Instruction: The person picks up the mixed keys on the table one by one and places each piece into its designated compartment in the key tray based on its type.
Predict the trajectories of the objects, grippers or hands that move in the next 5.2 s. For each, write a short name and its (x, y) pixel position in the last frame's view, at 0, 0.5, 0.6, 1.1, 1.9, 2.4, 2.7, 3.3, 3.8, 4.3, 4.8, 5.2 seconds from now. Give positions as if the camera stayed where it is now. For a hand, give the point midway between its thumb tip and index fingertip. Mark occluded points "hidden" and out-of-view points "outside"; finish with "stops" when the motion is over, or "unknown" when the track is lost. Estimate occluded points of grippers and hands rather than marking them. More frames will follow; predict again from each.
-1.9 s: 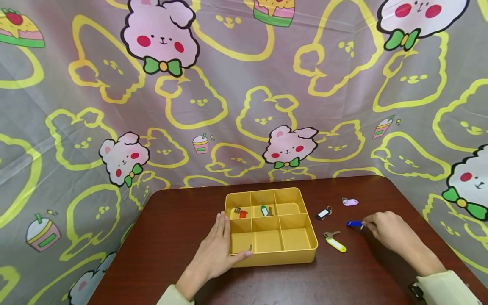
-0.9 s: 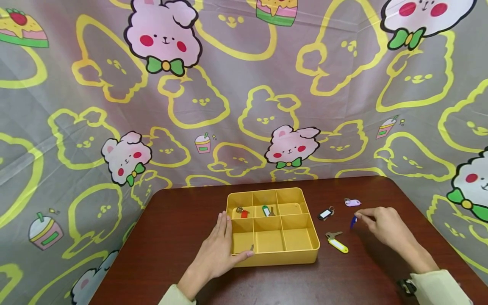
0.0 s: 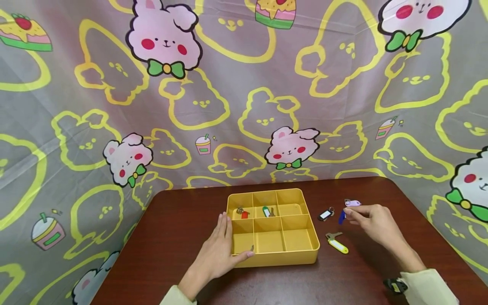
key with blue tag: (342, 217) (334, 215) (332, 214) (322, 214) (314, 211) (305, 210) (300, 210) (288, 210) (280, 210) (272, 212) (268, 210) (265, 213)
right hand: (346, 212) (339, 210) (338, 209) (327, 208) (319, 204) (310, 203) (304, 203) (292, 205) (282, 204) (274, 205) (269, 203) (265, 207)

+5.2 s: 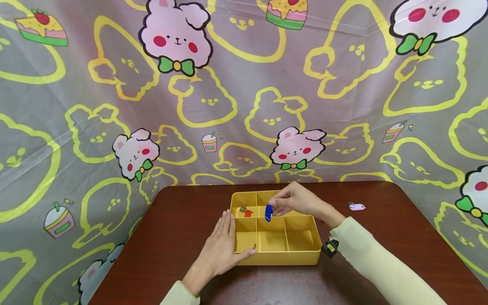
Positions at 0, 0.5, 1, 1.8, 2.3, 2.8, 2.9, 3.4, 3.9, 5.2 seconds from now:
key with blue tag: (269, 212) (267, 214) (267, 218) (264, 246) stops
right hand: (269, 205) (268, 208) (267, 212) (267, 213) (274, 210) (283, 209) (284, 210) (291, 209) (302, 214) (322, 226)

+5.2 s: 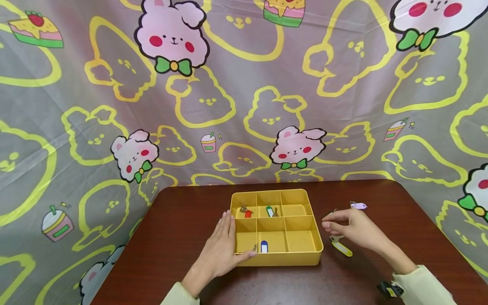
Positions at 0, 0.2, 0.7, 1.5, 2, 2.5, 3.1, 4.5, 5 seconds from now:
key with yellow tag: (341, 247) (341, 247) (341, 247) (341, 247) (341, 247) (341, 247) (328, 243) (336, 248) (336, 243)
right hand: (323, 226) (323, 229) (327, 235) (329, 242) (329, 244) (329, 245) (330, 246) (334, 244) (334, 241)

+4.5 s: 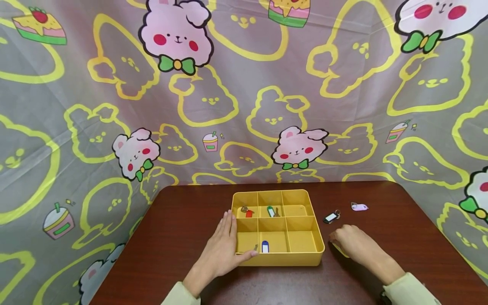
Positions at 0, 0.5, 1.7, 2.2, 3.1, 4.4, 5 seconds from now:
key with yellow tag: (340, 249) (340, 246) (330, 229) (328, 224) (325, 213) (318, 204) (316, 201)
right hand: (335, 245) (335, 242) (332, 226) (330, 219) (329, 206) (324, 196) (321, 192)

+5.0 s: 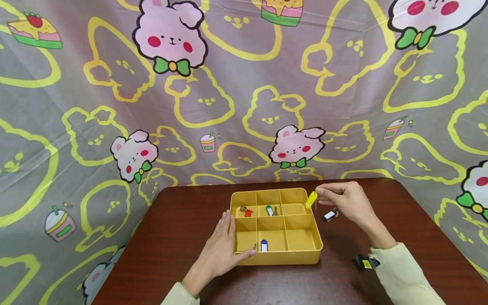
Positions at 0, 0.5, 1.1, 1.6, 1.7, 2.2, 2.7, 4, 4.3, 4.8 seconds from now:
key with yellow tag: (312, 199) (307, 195) (301, 193) (297, 192) (297, 192) (295, 191) (293, 192) (287, 196) (287, 196) (291, 210)
right hand: (318, 190) (313, 186) (305, 184) (301, 183) (301, 182) (299, 181) (297, 183) (289, 188) stops

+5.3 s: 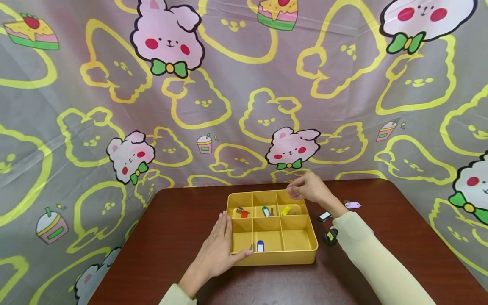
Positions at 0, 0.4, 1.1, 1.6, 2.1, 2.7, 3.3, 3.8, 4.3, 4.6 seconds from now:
right hand: (289, 190) (292, 192) (305, 193) (312, 195) (315, 199) (320, 205) (325, 209) stops

